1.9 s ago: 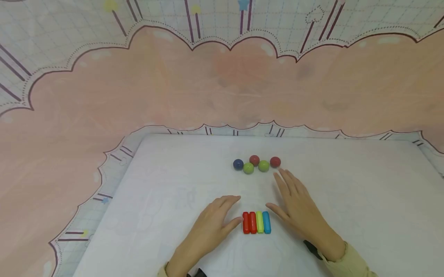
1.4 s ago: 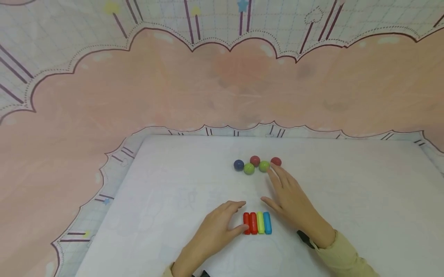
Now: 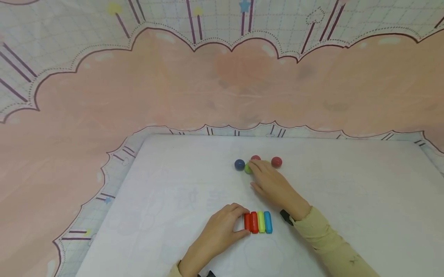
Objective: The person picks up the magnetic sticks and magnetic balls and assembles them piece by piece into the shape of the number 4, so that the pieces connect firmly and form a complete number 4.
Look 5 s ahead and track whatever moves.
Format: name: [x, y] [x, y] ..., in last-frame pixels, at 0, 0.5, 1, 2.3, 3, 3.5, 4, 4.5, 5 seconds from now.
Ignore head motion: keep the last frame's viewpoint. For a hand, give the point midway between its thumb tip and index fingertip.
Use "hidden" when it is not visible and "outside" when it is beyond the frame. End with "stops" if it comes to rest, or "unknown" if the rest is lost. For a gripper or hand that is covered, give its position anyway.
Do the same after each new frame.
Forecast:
red magnetic stick: [248, 222] [247, 223] [247, 223] [244, 217] [244, 212] [245, 208] [246, 206] [248, 208] [250, 206]
green magnetic ball: [248, 168] [248, 168] [246, 168] [250, 173] [252, 176] [252, 181] [251, 187] stops
left hand: [245, 223] [244, 224] [244, 225] [243, 222] [244, 216] [244, 212] [245, 210] [246, 211] [245, 207]
right hand: [245, 174] [243, 174] [242, 172] [243, 174] [246, 177] [246, 183] [245, 190] stops

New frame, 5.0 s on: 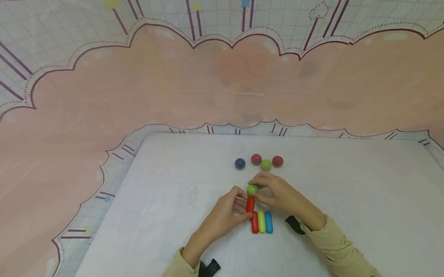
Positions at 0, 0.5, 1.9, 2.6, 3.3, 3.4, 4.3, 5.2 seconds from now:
red magnetic stick: [250, 205] [251, 208] [247, 206] [245, 201] [245, 199] [246, 196] [248, 190] [250, 185]
green magnetic ball: [252, 190] [251, 191] [243, 190] [236, 188] [233, 189] [232, 189] [233, 188] [236, 185]
green magnetic ball: [266, 165] [266, 165] [266, 165] [265, 166] [264, 168] [264, 168] [263, 173] [265, 179]
left hand: [246, 207] [245, 191] [241, 188] [234, 187] [232, 188] [231, 189] [231, 188] [233, 185]
right hand: [246, 193] [245, 194] [253, 182] [256, 175] [258, 173] [257, 172] [256, 175] [258, 182]

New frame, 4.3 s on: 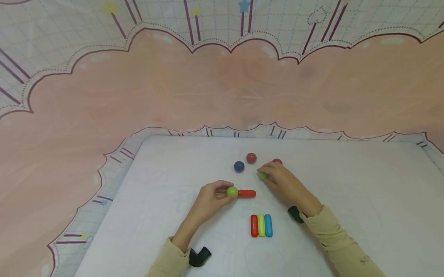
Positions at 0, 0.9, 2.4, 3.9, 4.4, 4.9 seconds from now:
green magnetic ball: [262, 175] [264, 182] [264, 189] stops
right hand: [255, 178] [257, 185] [256, 192] [251, 197] [246, 208] [244, 223]

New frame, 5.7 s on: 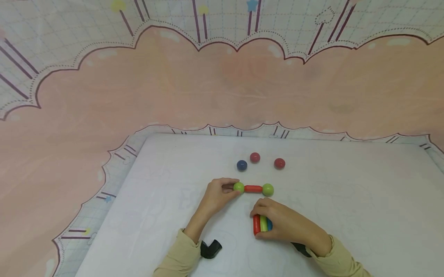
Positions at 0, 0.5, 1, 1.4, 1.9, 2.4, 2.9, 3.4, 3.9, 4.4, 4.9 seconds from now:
red magnetic stick: [254, 189] [254, 188] [254, 188] [253, 189] [250, 189] [248, 191] [257, 193] [257, 193] [257, 197] stops
green magnetic ball: [239, 188] [239, 187] [239, 187] [239, 188] [239, 189] [240, 190] [241, 191] [242, 193] [243, 195] stops
red magnetic stick: [257, 224] [256, 223] [256, 219] [255, 213] [254, 206] [254, 199] [253, 193] [251, 186] [250, 182] stops
left hand: [235, 187] [236, 187] [235, 187] [235, 188] [236, 188] [236, 190] [237, 190] [238, 192] [240, 194] stops
right hand: [248, 228] [248, 226] [248, 222] [248, 215] [246, 209] [245, 202] [245, 195] [245, 188] [244, 184] [241, 183] [240, 183]

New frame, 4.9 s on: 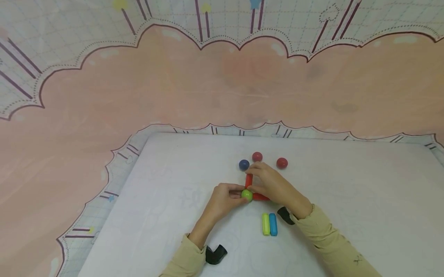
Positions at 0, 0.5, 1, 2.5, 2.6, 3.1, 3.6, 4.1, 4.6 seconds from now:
right hand: [242, 182] [242, 182] [242, 182] [243, 183] [243, 183] [249, 190] [253, 200] [256, 209] [259, 218]

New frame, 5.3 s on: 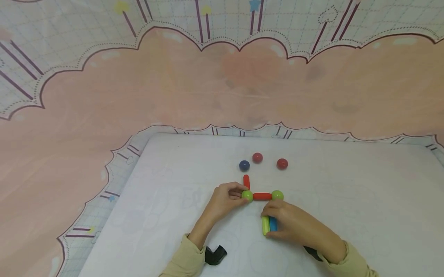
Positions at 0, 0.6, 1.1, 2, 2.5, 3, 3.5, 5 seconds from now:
yellow-green magnetic stick: [266, 225] [266, 225] [265, 223] [270, 205] [272, 197] [273, 192] [274, 186] [274, 184]
right hand: [260, 227] [260, 228] [259, 224] [263, 207] [265, 199] [266, 193] [268, 188] [269, 184]

